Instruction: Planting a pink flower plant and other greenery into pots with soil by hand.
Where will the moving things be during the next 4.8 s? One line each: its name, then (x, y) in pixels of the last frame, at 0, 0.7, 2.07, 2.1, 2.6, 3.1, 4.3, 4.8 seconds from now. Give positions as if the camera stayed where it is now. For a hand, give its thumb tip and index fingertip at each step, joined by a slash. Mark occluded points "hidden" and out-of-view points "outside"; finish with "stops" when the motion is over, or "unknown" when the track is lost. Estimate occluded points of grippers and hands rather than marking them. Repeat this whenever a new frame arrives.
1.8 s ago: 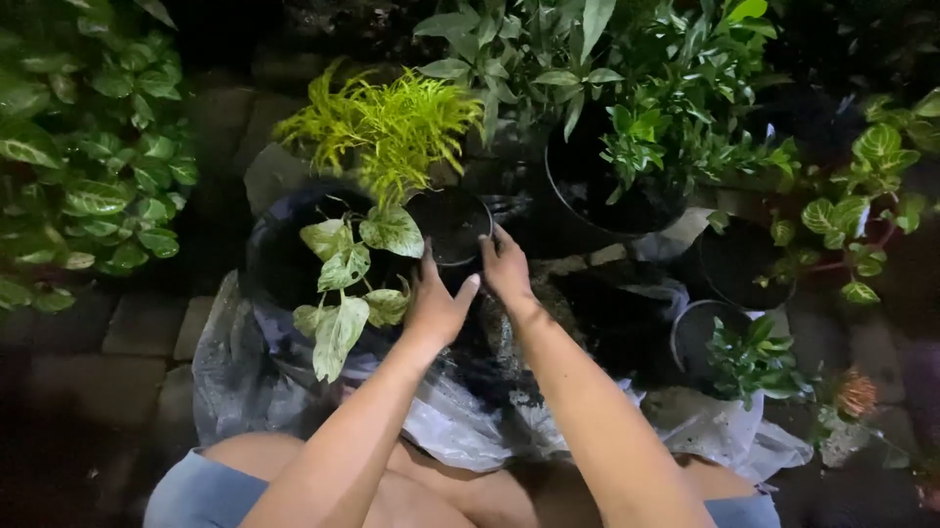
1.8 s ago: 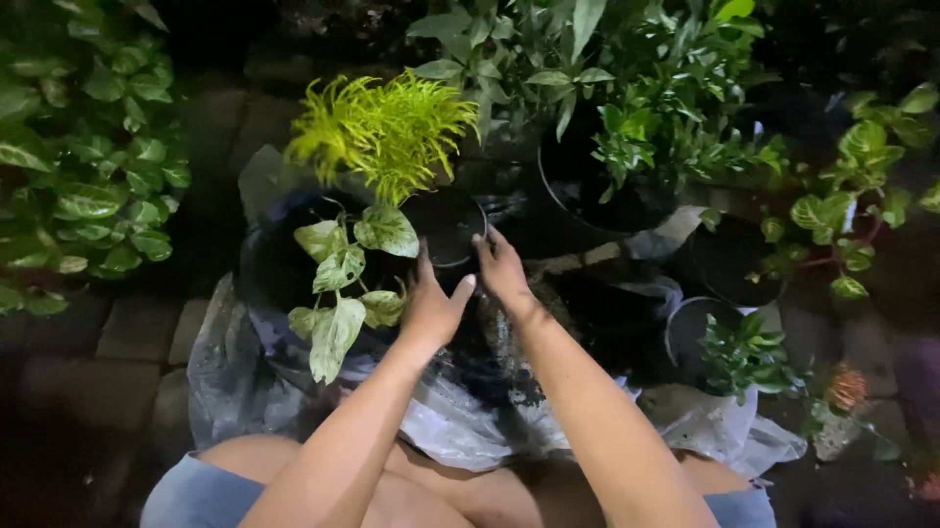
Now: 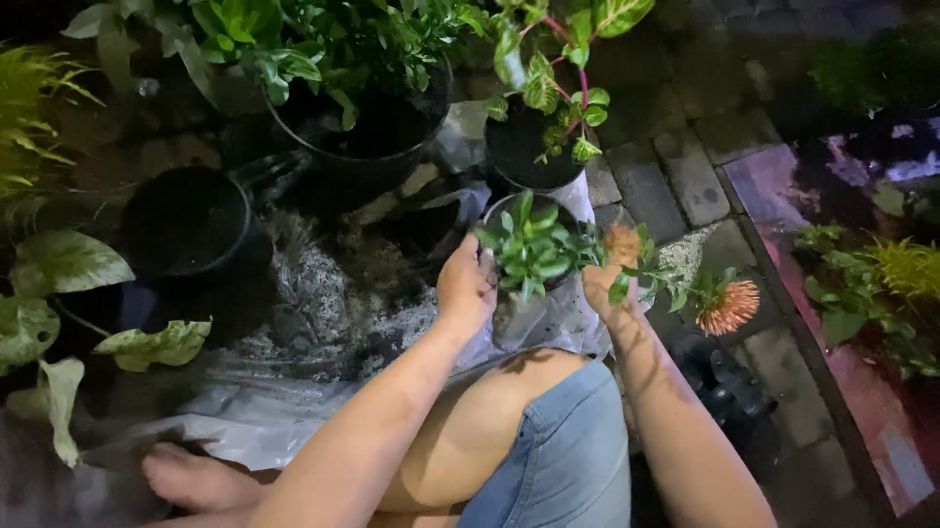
pink flower plant: (587, 261) (379, 310) (170, 336) (182, 331) (178, 271) (106, 274) outside outside
small black pot with pale rim: (530, 249) (350, 289) (287, 293) (290, 291) (322, 278) (308, 289) (292, 296) (292, 296)
left hand: (489, 249)/(481, 234) (293, 318)/(304, 299) (238, 305)/(208, 295) (251, 310)/(217, 293) (284, 286)/(263, 281) (275, 292)/(271, 279) (327, 350)/(284, 283) (334, 345)/(290, 280)
right hand: (591, 282)/(605, 228) (461, 261)/(453, 237) (333, 296)/(348, 267) (338, 290)/(352, 261) (341, 317)/(385, 258) (331, 308)/(357, 258) (324, 328)/(310, 283) (309, 323)/(307, 272)

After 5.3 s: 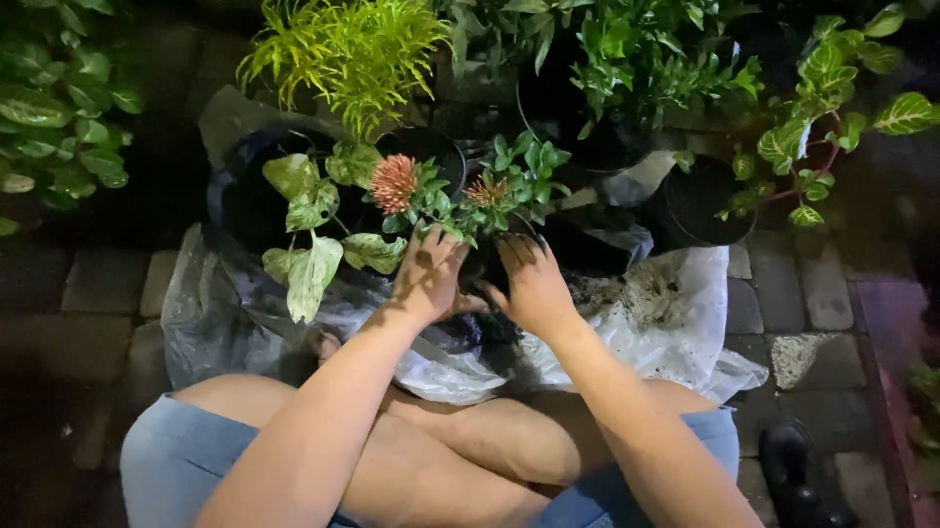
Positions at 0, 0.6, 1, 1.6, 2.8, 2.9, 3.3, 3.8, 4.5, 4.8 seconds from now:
left hand: (489, 310)/(464, 247) (486, 310)/(465, 249) (478, 309)/(467, 267) (496, 331)/(501, 284) (472, 302)/(472, 257) (475, 301)/(475, 260) (500, 306)/(505, 271) (479, 308)/(458, 260) (485, 311)/(472, 241) (461, 289)/(459, 242)
right hand: (485, 290)/(499, 241) (500, 292)/(508, 252) (515, 303)/(499, 273) (536, 281)/(528, 255) (490, 304)/(506, 266) (490, 303)/(507, 274) (516, 294)/(521, 271) (521, 272)/(526, 245) (478, 291)/(497, 246) (486, 298)/(498, 264)

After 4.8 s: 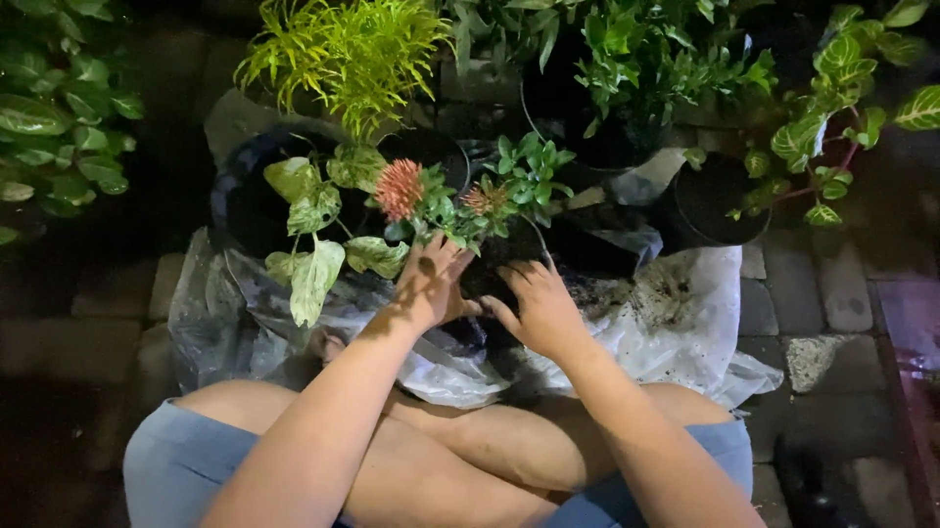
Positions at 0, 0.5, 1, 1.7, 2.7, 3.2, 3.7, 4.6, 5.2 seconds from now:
left hand: (463, 294)/(462, 247) (482, 317)/(471, 264) (492, 314)/(495, 271) (485, 320)/(469, 251) (484, 297)/(491, 277) (482, 323)/(470, 274) (466, 302)/(471, 256) (511, 330)/(509, 276) (499, 320)/(470, 245)
right hand: (488, 304)/(500, 270) (490, 310)/(504, 261) (515, 306)/(514, 275) (481, 299)/(504, 243) (513, 305)/(514, 268) (504, 300)/(524, 248) (479, 315)/(504, 267) (535, 298)/(531, 268) (502, 274)/(496, 250)

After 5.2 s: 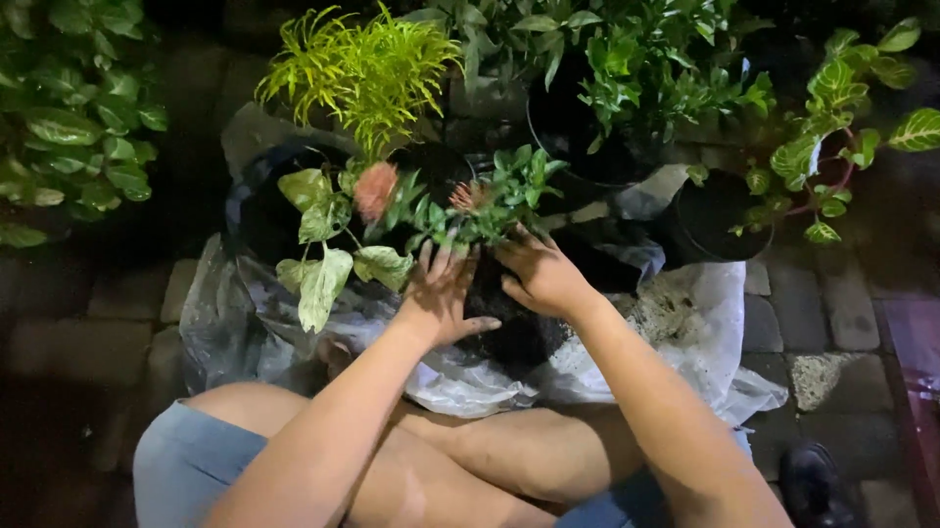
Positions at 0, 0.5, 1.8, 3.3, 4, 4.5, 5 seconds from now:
left hand: (501, 323)/(473, 250) (491, 321)/(478, 263) (492, 320)/(479, 277) (483, 303)/(468, 261) (494, 312)/(483, 255) (494, 310)/(480, 265) (490, 309)/(478, 268)
right hand: (504, 279)/(498, 256) (487, 321)/(502, 280) (514, 292)/(522, 253) (495, 311)/(512, 256) (482, 327)/(503, 271) (483, 319)/(501, 273) (499, 321)/(507, 287)

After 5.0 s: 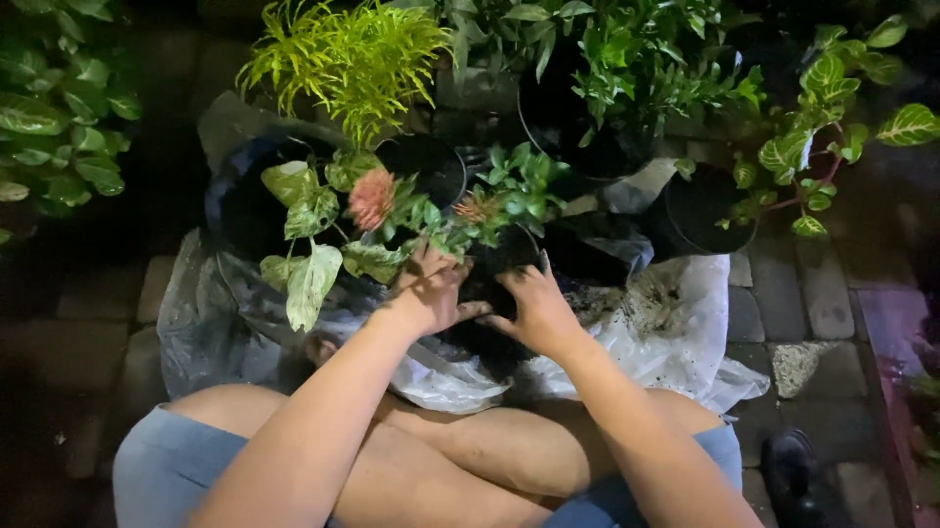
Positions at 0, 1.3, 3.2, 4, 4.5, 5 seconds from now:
pink flower plant: (460, 205) (483, 218) (562, 222) (604, 223) (596, 190) (611, 168)
left hand: (484, 306)/(471, 264) (472, 324)/(471, 280) (498, 276)/(494, 241) (485, 270)/(487, 233) (507, 278)/(504, 228) (510, 267)/(501, 211)
right hand: (493, 318)/(500, 283) (516, 292)/(506, 280) (515, 254)/(518, 249) (532, 243)/(567, 210) (529, 238)/(544, 223) (526, 220)/(548, 227)

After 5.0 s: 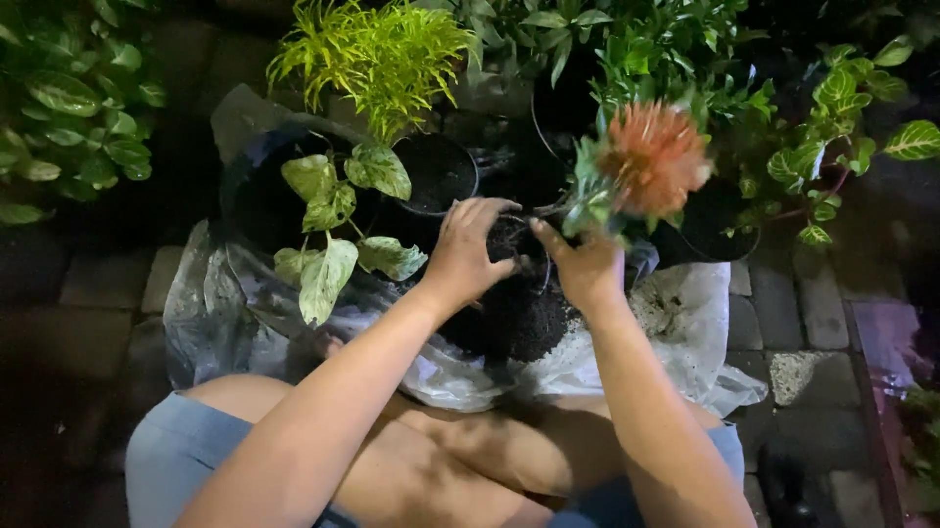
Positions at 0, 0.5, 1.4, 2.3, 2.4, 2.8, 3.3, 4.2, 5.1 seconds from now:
pink flower plant: (632, 169) (695, 179) (635, 270) (652, 272) (656, 270) (688, 264) (688, 257) (755, 183) (759, 186)
left hand: (520, 265)/(513, 210) (504, 252)/(507, 214) (511, 258)/(508, 231) (516, 245)/(493, 208) (528, 251)/(492, 195) (532, 254)/(521, 228) (531, 253)/(518, 216) (522, 246)/(520, 221) (510, 232)/(505, 224)
right hand: (539, 219)/(559, 228) (564, 220)/(567, 208) (529, 261)/(532, 256) (532, 267)/(531, 258) (542, 242)/(545, 240) (545, 225)/(551, 227) (548, 220)/(556, 222) (610, 158)/(617, 161) (604, 180)/(617, 193)

